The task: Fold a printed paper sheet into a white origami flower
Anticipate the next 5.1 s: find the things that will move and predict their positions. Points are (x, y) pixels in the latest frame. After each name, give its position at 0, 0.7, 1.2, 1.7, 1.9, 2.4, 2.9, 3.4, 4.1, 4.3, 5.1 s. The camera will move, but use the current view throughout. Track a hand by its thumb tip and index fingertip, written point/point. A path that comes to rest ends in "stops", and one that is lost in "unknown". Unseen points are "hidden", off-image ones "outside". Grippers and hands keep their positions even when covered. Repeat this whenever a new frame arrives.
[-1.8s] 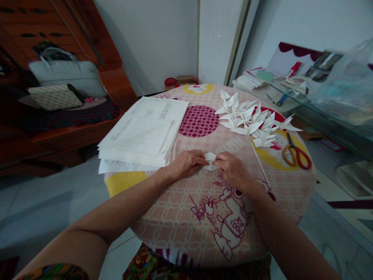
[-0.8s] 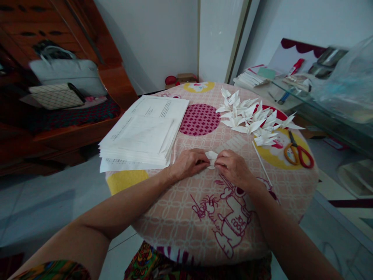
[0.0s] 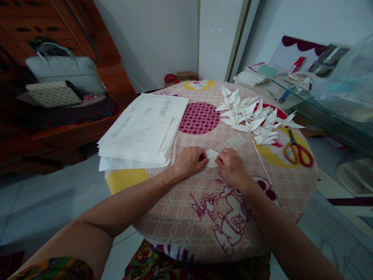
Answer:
white folded origami paper: (212, 158) (212, 158) (213, 158) (213, 156) (214, 158) (211, 157) (209, 156) (208, 158) (208, 161) (208, 160) (214, 151)
left hand: (206, 159)/(203, 161) (206, 158)/(202, 161) (206, 160)/(209, 160) (207, 163)/(212, 165) (207, 163)/(211, 165) (203, 161)/(211, 164) (205, 161)/(205, 159) (200, 161)/(203, 158) (211, 152)/(215, 150) (209, 152)/(208, 154) (212, 174)/(208, 174)
right hand: (218, 160)/(217, 165) (220, 161)/(217, 164) (219, 160)/(218, 162) (218, 160)/(217, 162) (223, 161)/(219, 161) (218, 159)/(212, 157) (213, 161)/(211, 160) (213, 162)/(211, 161) (213, 161)/(210, 161) (212, 161)/(212, 160) (219, 151)/(218, 150)

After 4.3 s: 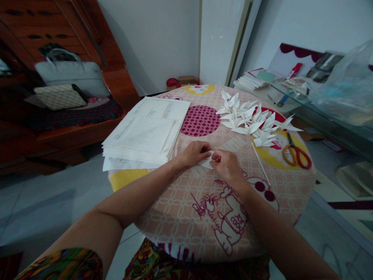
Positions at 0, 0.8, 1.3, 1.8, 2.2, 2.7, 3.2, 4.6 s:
white folded origami paper: (208, 161) (214, 152) (215, 166) stops
left hand: (210, 153)/(209, 155) (213, 174)/(209, 174) (210, 171)/(213, 173) (210, 175)/(212, 174) (211, 172)/(212, 174) (206, 171)/(206, 174) (206, 169)/(207, 171) (206, 167)/(205, 170)
right hand: (213, 162)/(212, 161) (219, 153)/(218, 152) (214, 162)/(212, 157) (220, 166)/(213, 169) (218, 173)/(215, 172) (218, 171)/(216, 176) (218, 169)/(216, 173) (218, 167)/(218, 170)

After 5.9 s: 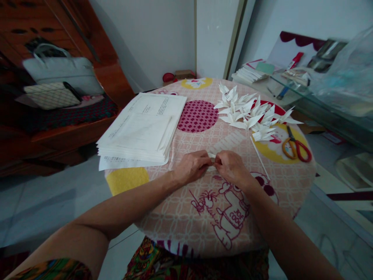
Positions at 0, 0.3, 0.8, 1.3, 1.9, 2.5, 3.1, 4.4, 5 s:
left hand: (206, 165)/(209, 167) (206, 167)/(209, 170) (206, 167)/(207, 171) (198, 168)/(201, 172) (196, 156)/(199, 161) (204, 164)/(210, 151) (210, 165)/(203, 169) (207, 174)/(207, 170) (206, 172)/(208, 174)
right hand: (217, 163)/(216, 165) (216, 163)/(216, 166) (227, 163)/(225, 165) (214, 165)/(209, 166) (220, 154)/(218, 155) (215, 165)/(211, 154) (214, 168)/(220, 170) (213, 175)/(212, 172) (213, 173)/(211, 172)

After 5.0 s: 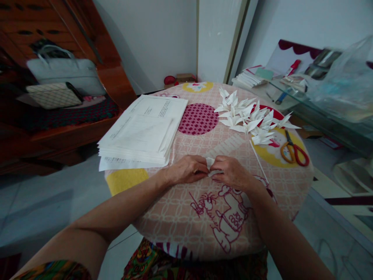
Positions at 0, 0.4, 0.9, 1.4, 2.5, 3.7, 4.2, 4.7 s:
left hand: (206, 174)/(208, 177) (204, 171)/(205, 173) (203, 168)/(203, 171) (201, 170)/(203, 172) (203, 168)/(201, 171) (206, 168)/(203, 166) (205, 169)/(202, 166) (200, 170)/(201, 167)
right hand: (213, 176)/(211, 174) (215, 173)/(213, 177) (215, 169)/(213, 174) (216, 168)/(214, 172) (215, 168)/(214, 170) (216, 170)/(214, 169) (227, 169)/(224, 170) (215, 169)/(212, 169)

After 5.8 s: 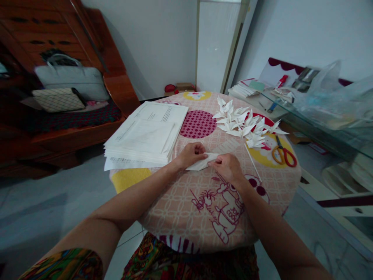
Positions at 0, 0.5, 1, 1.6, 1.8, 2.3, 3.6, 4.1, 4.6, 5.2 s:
white folded origami paper: (204, 162) (209, 156) (207, 163) (207, 167) (205, 167) (207, 169) (209, 166) stops
left hand: (209, 157)/(203, 155) (209, 159)/(205, 151) (208, 157)/(204, 155) (199, 163)/(199, 161) (194, 160)/(196, 160) (205, 174)/(208, 169) (205, 166)/(204, 168) stops
right hand: (210, 163)/(216, 168) (211, 156)/(211, 157) (208, 162)/(207, 159) (212, 165)/(210, 164) (211, 163)/(210, 164) (214, 169)/(210, 169) stops

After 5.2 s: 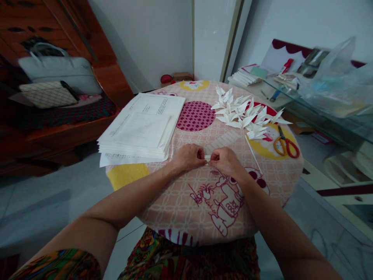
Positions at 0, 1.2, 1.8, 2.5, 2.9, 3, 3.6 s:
white folded origami paper: (207, 159) (206, 159) (204, 160) (207, 159) (209, 148) (206, 137) (209, 150)
left hand: (203, 161)/(201, 161) (200, 161)/(201, 161) (190, 162)/(199, 157) (207, 158)/(204, 159) (206, 150)/(201, 154) (204, 141)/(200, 146) (210, 151)/(205, 153)
right hand: (211, 162)/(210, 162) (212, 162)/(210, 163) (213, 162)/(211, 163) (211, 162)/(214, 163) (221, 143)/(224, 151) (223, 138)/(223, 147) (209, 152)/(212, 156)

